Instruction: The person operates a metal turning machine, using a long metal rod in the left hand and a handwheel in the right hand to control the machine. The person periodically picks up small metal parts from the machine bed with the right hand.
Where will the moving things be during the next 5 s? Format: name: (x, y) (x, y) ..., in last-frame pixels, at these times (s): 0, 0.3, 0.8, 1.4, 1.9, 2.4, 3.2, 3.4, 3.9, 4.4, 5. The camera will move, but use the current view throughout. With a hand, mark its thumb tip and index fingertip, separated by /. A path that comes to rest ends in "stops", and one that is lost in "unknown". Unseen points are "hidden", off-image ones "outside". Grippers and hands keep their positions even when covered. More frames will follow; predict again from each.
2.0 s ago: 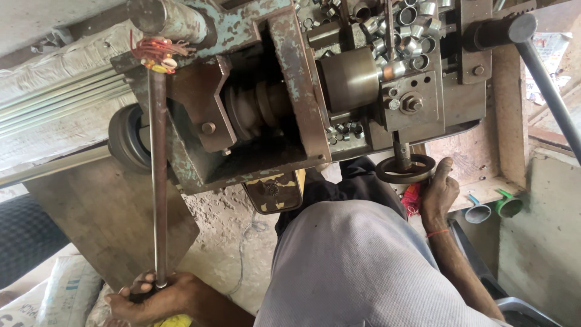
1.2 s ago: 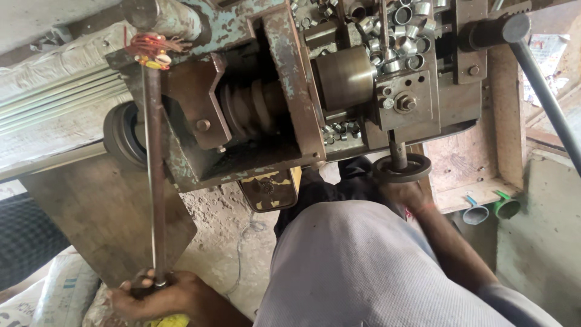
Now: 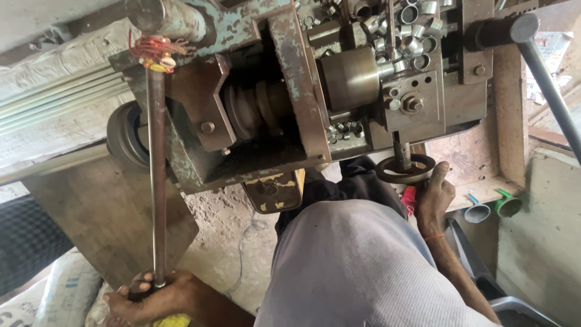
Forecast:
right hand: (445, 163)/(419, 188) (451, 162)/(429, 188) (421, 176)/(419, 168) (380, 181)/(381, 181) (386, 179)/(382, 184) (446, 163)/(419, 189) (416, 178)/(412, 175) (386, 179)/(378, 171) (405, 176)/(402, 169) (437, 168)/(410, 181) (431, 167)/(416, 188)

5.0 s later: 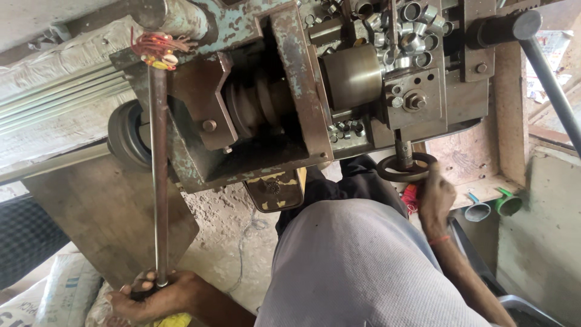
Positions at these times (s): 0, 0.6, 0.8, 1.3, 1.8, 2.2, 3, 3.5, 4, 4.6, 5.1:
right hand: (434, 166)/(418, 186) (396, 188)/(390, 186) (399, 167)/(392, 161) (405, 169)/(404, 161) (456, 162)/(423, 181) (460, 159)/(432, 185) (392, 174)/(385, 164) (412, 172)/(410, 164) (448, 164)/(422, 170) (416, 169)/(401, 187) (396, 193)/(391, 187)

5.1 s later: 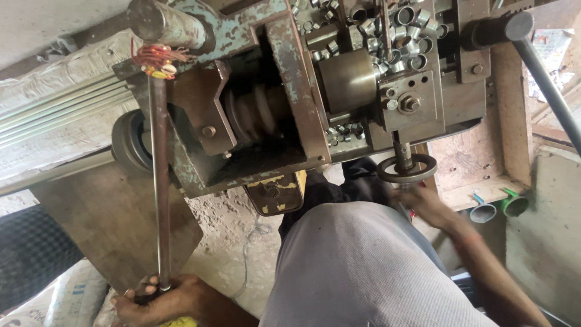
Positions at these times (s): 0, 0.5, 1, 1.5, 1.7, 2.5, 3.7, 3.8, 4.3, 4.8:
left hand: (113, 301)/(127, 296) (114, 301)/(130, 297) (116, 301)/(132, 297) (116, 300)/(132, 295) (116, 300)/(131, 295) (126, 302)/(143, 295) (115, 303)/(129, 299) (113, 300)/(128, 296) (123, 301)/(136, 293) (115, 302)/(127, 292)
right hand: (398, 194)/(393, 188) (384, 184)/(387, 187) (411, 170)/(400, 182) (455, 161)/(428, 184) (447, 162)/(428, 189) (405, 171)/(395, 164) (451, 158)/(426, 187) (455, 159)/(430, 187) (447, 164)/(426, 190) (414, 182)/(407, 183)

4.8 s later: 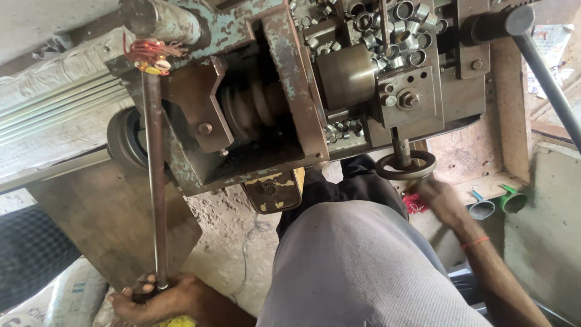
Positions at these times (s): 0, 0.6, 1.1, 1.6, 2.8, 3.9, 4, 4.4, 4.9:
left hand: (112, 301)/(124, 291) (109, 301)/(127, 298) (112, 302)/(131, 297) (114, 301)/(129, 295) (111, 301)/(129, 295) (114, 301)/(129, 294) (112, 303)/(127, 296) (111, 298)/(127, 293) (122, 301)/(138, 295)
right hand: (413, 181)/(406, 182) (389, 182)/(385, 182) (416, 170)/(398, 183) (455, 158)/(429, 185) (396, 177)/(378, 168) (453, 156)/(432, 185) (453, 157)/(431, 186) (386, 167)/(385, 166) (405, 175)/(394, 164)

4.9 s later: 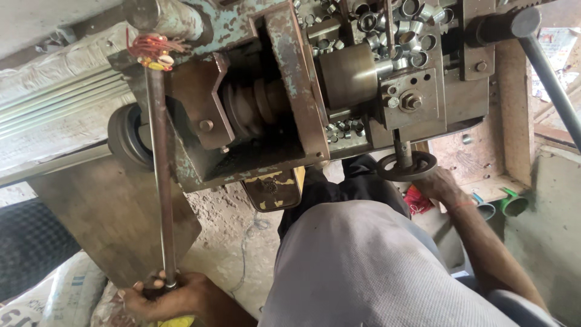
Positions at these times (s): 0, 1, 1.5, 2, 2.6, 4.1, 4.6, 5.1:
left hand: (123, 296)/(139, 290) (112, 294)/(129, 288) (115, 296)/(130, 293) (111, 294)/(126, 290) (113, 296)/(134, 291) (115, 295)/(129, 289) (123, 296)/(138, 291) (113, 294)/(130, 290)
right hand: (407, 174)/(397, 163) (453, 161)/(426, 168) (446, 161)/(424, 185) (420, 179)/(415, 178) (390, 186)/(391, 179) (400, 171)/(399, 165) (397, 167)/(389, 165) (413, 168)/(407, 161)

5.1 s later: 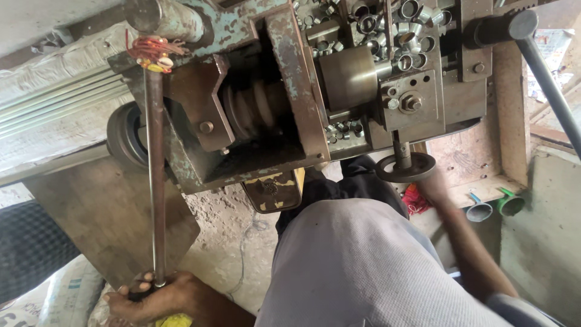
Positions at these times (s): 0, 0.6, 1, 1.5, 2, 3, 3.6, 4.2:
right hand: (409, 170)/(403, 163) (449, 162)/(421, 179) (429, 169)/(416, 188) (407, 186)/(398, 188) (385, 185)/(375, 179) (452, 161)/(424, 185) (388, 174)/(386, 169) (400, 170)/(397, 170)

